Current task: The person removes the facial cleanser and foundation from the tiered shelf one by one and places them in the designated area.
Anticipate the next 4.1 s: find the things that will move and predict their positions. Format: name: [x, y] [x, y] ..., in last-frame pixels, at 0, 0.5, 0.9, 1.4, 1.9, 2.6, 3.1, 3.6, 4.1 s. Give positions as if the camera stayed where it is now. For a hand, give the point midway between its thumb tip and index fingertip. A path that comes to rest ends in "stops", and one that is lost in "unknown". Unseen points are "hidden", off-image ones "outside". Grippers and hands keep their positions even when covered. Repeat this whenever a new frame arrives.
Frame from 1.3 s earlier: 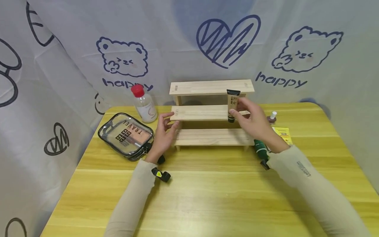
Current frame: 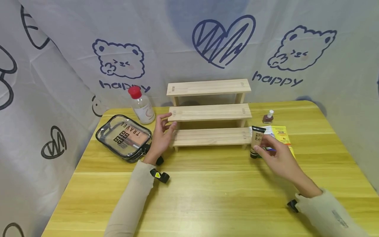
beige foundation tube with black cap: [256, 142] [262, 151] [264, 160] [264, 168] [265, 174] stops
right hand: [250, 145] [257, 154] [258, 159] [257, 168] [259, 170] [261, 169] [262, 168] [259, 162] [245, 148]

